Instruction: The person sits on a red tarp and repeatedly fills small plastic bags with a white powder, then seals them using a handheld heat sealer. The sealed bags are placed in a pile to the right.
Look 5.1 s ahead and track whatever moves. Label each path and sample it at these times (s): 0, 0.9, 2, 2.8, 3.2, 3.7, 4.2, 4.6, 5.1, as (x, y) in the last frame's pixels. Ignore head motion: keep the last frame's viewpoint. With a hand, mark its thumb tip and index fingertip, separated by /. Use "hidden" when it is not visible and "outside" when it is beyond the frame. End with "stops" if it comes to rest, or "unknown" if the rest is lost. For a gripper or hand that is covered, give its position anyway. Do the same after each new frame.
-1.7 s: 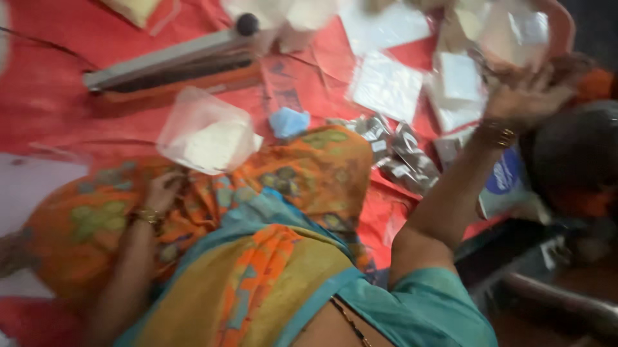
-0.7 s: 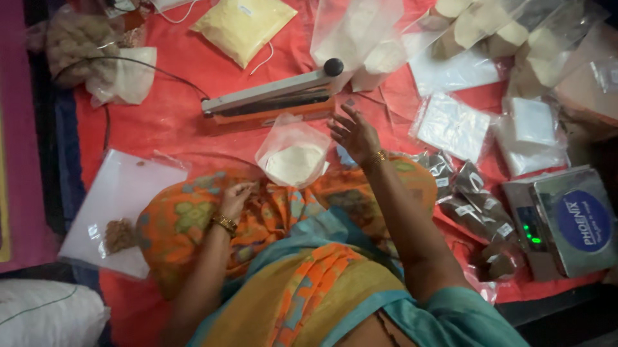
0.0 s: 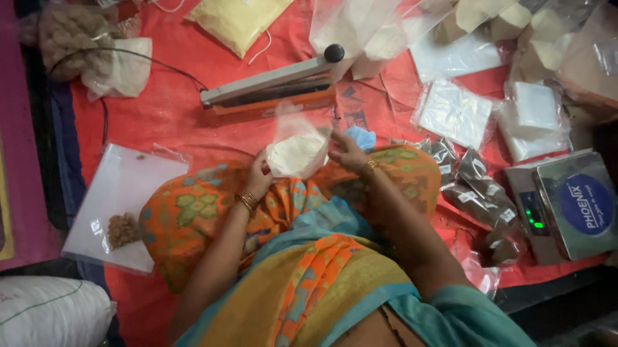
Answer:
clear bag of white powder: (296, 147) (290, 143) (283, 129) (285, 139) (285, 129) (285, 129) (285, 129) (285, 129) (273, 131)
orange and grey heat sealer: (270, 85) (270, 85) (270, 85) (265, 101) (269, 99) (271, 97) (273, 91) (255, 81) (255, 81)
left hand: (280, 169)/(271, 146) (254, 147)/(258, 148) (252, 128)/(254, 131) (246, 141)/(246, 140) (250, 151)/(246, 145) (254, 153)/(254, 150) (250, 157)/(249, 153) (239, 158)/(239, 153) (264, 142)/(266, 130)
right hand: (330, 152)/(324, 129) (327, 128)/(328, 131) (356, 74)/(354, 70) (328, 75)/(323, 70) (331, 73)/(326, 69) (329, 76)/(326, 71) (336, 76)/(341, 65) (340, 85)/(340, 69) (301, 102)/(298, 94)

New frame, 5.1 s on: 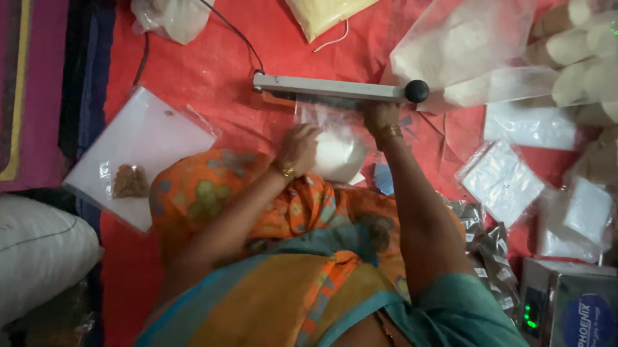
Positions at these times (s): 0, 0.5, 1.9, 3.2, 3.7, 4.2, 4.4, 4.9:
clear bag of white powder: (336, 147) (338, 136) (330, 170) (459, 6) stops
clear bag of white powder: (446, 46) (446, 46) (446, 46) (456, 62) (420, 10) (353, 195) (362, 203) (368, 174)
left hand: (314, 143)/(321, 131) (306, 116)/(305, 93) (257, 121)/(267, 125) (271, 129)/(278, 134) (281, 128)/(284, 133) (283, 139)/(281, 110) (292, 134)/(294, 126) (306, 150)/(306, 143)
right hand: (364, 108)/(364, 98) (338, 130)/(347, 103) (361, 136)/(354, 139) (461, 47)/(461, 57) outside/(484, 2) (405, 147)/(399, 142) (393, 174)/(386, 172) (434, 164)/(433, 150)

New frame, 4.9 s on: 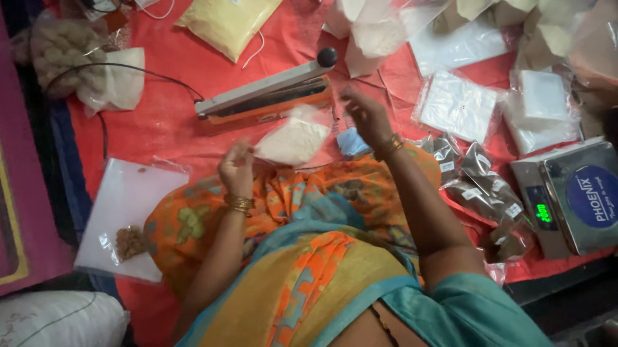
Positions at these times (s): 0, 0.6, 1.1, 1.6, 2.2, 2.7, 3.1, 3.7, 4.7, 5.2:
light blue cloth: (351, 143) (338, 149) (332, 121) (298, 164) (346, 143) (334, 133) (330, 135) (341, 130) (322, 135) (327, 107)
left hand: (249, 149)/(248, 143) (233, 154)/(227, 142) (326, 157)/(310, 120) (269, 136)/(271, 137) (310, 175)/(307, 165) (265, 138)/(264, 133) (259, 137)/(257, 137) (263, 140)/(258, 142) (271, 171)/(272, 171) (269, 140)/(268, 141)
right hand: (355, 111)/(347, 99) (344, 143)/(345, 132) (349, 131)/(340, 119) (336, 151)/(328, 149) (349, 116)/(346, 100) (276, 145)/(276, 138) (265, 142)/(272, 144) (315, 158)/(311, 160) (311, 168)/(306, 172) (331, 129)/(324, 136)

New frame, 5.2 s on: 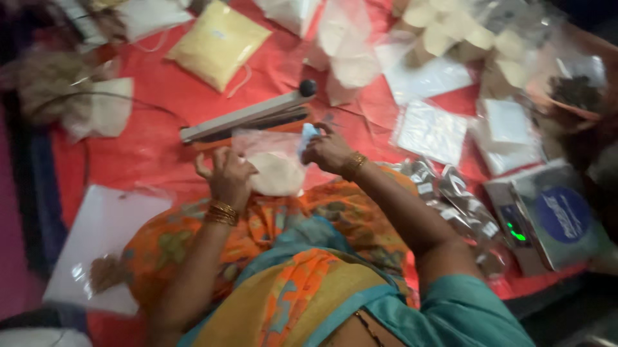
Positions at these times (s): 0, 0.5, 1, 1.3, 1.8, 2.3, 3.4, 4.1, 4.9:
clear bag of white powder: (271, 167) (301, 170) (304, 164) (302, 163) (299, 159) (289, 158) (293, 167) (283, 163) (281, 170)
light blue cloth: (309, 138) (333, 187) (328, 185) (330, 180) (342, 147) (326, 171) (328, 171) (340, 148) (340, 148)
left hand: (253, 170)/(252, 171) (273, 150)/(270, 153) (268, 188)/(266, 193) (266, 185)/(267, 187) (268, 168)/(267, 171) (262, 139)/(262, 139) (273, 193)/(272, 197) (258, 191)/(240, 161) (269, 171)/(266, 158)
right hand: (313, 158)/(307, 165) (280, 205)/(275, 201) (284, 201)/(279, 198) (295, 199)/(289, 198) (334, 165)/(329, 169) (297, 188)/(295, 191) (328, 161)/(325, 161) (326, 168)/(321, 141) (306, 167)/(300, 167)

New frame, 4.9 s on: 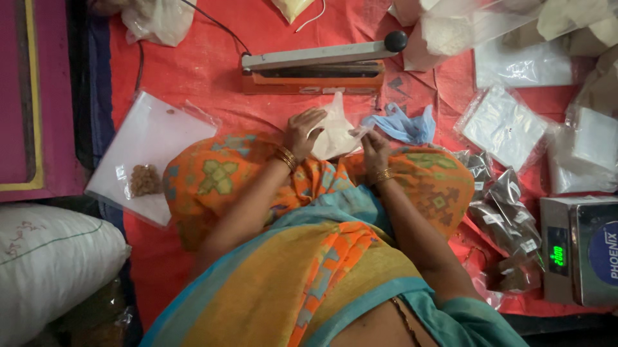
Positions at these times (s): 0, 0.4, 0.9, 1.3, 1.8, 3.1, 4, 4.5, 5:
clear bag of white powder: (333, 131) (333, 130) (335, 127) (331, 125) (326, 121) (319, 119) (320, 110) (320, 110) (317, 116)
left hand: (321, 128)/(322, 113) (316, 125)/(316, 115) (294, 116)/(298, 118) (290, 113)/(295, 116) (282, 97)/(287, 109) (274, 92)/(279, 103) (274, 113)/(278, 113) (265, 120)/(266, 118) (274, 115)/(275, 108)
right hand: (360, 135)/(353, 133) (368, 129)/(363, 133) (380, 121)/(377, 125) (370, 112)/(374, 114) (366, 101)/(368, 105) (380, 43)/(388, 16) (381, 43)/(380, 24) (391, 38)/(393, 26) (352, 73)/(352, 71)

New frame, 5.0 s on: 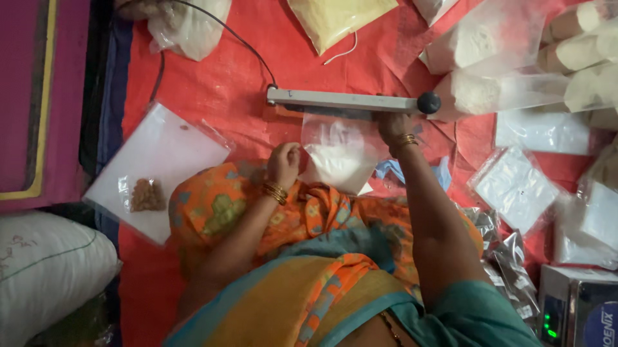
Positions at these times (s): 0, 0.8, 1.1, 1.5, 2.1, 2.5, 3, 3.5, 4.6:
clear bag of white powder: (339, 156) (341, 158) (343, 153) (335, 159) (347, 107) outside outside outside hidden
clear bag of white powder: (473, 93) (473, 93) (473, 93) (473, 93) (473, 93) (473, 93) (473, 93) (473, 93) (410, 186)
light blue cloth: (425, 173) (425, 173) (425, 173) (425, 173) (425, 173) (425, 173) (428, 184) (456, 207) (456, 207)
left hand: (297, 151)/(299, 144) (309, 137)/(302, 116) (272, 145)/(268, 132) (240, 137)/(241, 136) (240, 137)/(247, 144) (239, 139)/(242, 142) (235, 131)/(238, 133) (224, 173)/(219, 165) (234, 172)/(231, 172)
right hand: (378, 115)/(379, 112) (369, 144)/(377, 124) (389, 135)/(391, 134) (369, 154)/(368, 158) (396, 62)/(387, 60) (380, 40)/(374, 36) (397, 169)/(395, 168) (499, 113)/(535, 90) (472, 158)/(462, 161)

